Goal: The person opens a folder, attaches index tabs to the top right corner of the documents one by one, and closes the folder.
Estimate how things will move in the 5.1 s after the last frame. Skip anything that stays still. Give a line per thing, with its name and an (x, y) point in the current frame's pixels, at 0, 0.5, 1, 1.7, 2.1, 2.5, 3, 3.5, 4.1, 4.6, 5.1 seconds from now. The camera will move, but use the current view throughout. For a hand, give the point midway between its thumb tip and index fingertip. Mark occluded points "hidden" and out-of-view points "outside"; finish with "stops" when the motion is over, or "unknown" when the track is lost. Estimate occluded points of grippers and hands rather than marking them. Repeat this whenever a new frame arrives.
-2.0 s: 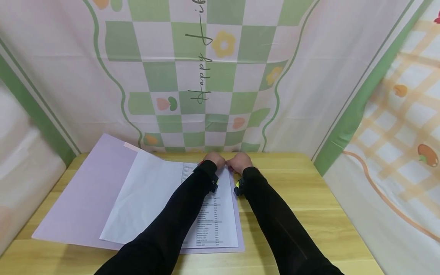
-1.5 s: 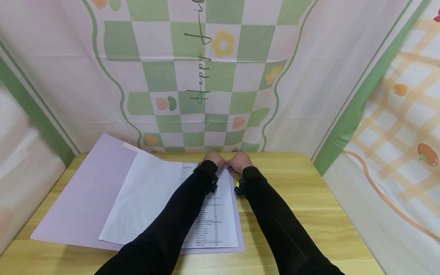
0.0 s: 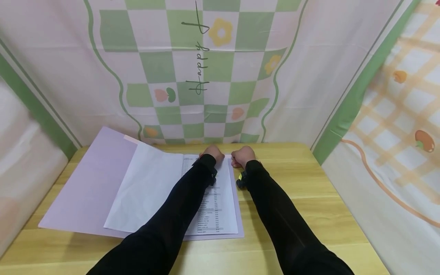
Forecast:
printed white document sheet: (214, 196) (214, 196) (214, 196) (214, 196) (214, 196) (214, 196) (214, 196) (214, 196) (214, 196) (214, 196) (202, 199)
left hand: (227, 158) (228, 158) (228, 162) (221, 193) (220, 214) (224, 215) (225, 219) (225, 220) (226, 217) (236, 195) (229, 199)
right hand: (241, 158) (244, 156) (245, 165) (243, 185) (244, 199) (242, 213) (243, 217) (242, 217) (244, 216) stops

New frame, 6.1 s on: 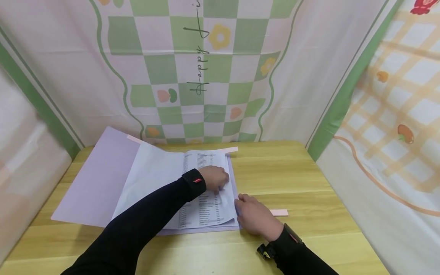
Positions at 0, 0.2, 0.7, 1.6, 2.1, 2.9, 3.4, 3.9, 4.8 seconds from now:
printed white document sheet: (207, 192) (207, 191) (202, 192) (165, 188) (147, 188) (143, 190) (141, 171) stops
pink index tab: (230, 150) (227, 145) (219, 148) (140, 150) (129, 142) stops
left hand: (224, 191) (225, 187) (228, 182) (168, 184) (145, 181) (144, 187) (170, 181) (183, 176) (187, 194)
right hand: (244, 209) (244, 210) (244, 210) (243, 209) (243, 210) (244, 208) (215, 211) (185, 221) (187, 224)

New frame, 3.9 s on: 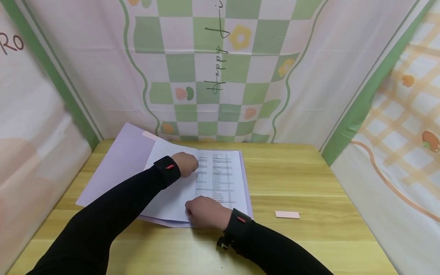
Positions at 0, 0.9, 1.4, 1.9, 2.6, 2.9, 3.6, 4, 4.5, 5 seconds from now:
left hand: (196, 173) (200, 190) (204, 168) (207, 156) (207, 153) (209, 163) (193, 208) (194, 213) (196, 218) (192, 216)
right hand: (198, 216) (199, 220) (198, 220) (199, 223) (200, 221) (200, 221) (200, 222) (203, 228) (251, 227) (300, 216)

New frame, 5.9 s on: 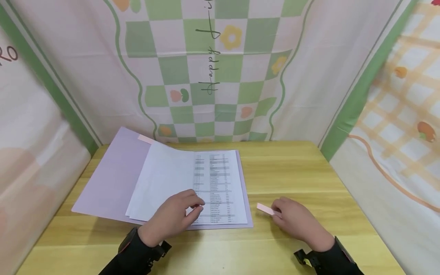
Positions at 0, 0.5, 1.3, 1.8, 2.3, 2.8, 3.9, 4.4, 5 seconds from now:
pad of pink index tabs: (267, 209) (238, 202) (222, 200) (222, 202) (226, 203) (222, 202) (219, 196) (265, 205) (277, 222)
pink index tab: hidden hidden hidden hidden hidden hidden (236, 189) (258, 165) (257, 161)
left hand: (209, 209) (221, 200) (229, 201) (229, 202) (231, 201) (227, 201) (223, 194) (264, 209) (282, 223)
right hand: (282, 216) (252, 210) (229, 207) (233, 207) (232, 205) (232, 208) (251, 197) (273, 174) (272, 169)

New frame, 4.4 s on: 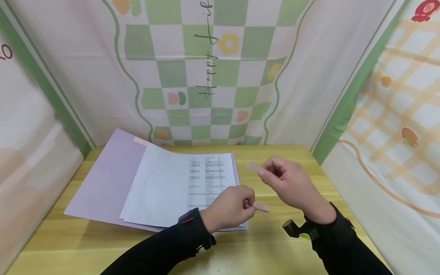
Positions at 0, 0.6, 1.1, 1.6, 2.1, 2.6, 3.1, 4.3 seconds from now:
pad of pink index tabs: (260, 206) (271, 223) (277, 226) (282, 226) (281, 222) (271, 217) stops
pink index tab: (254, 167) (253, 163) (253, 164) (254, 162) (247, 153) (250, 149) (233, 143) (226, 141)
left hand: (259, 210) (276, 224) (277, 228) (279, 236) (280, 233) (252, 184) (229, 143) (229, 143)
right hand: (269, 176) (267, 171) (267, 172) (267, 168) (258, 157) (260, 151) (243, 145) (236, 144)

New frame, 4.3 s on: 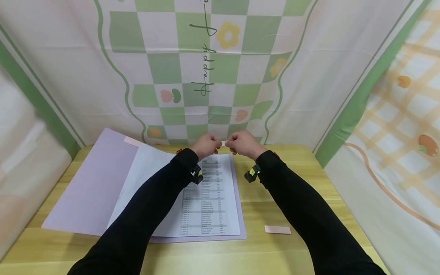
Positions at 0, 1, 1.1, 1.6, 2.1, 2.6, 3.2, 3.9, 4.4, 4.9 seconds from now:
pink index tab: (224, 143) (226, 151) (226, 152) (226, 154) stops
left hand: (227, 145) (228, 155) (229, 155) stops
right hand: (235, 146) (237, 154) (238, 155) (238, 156) (239, 157) (238, 157) (237, 157) (240, 158) stops

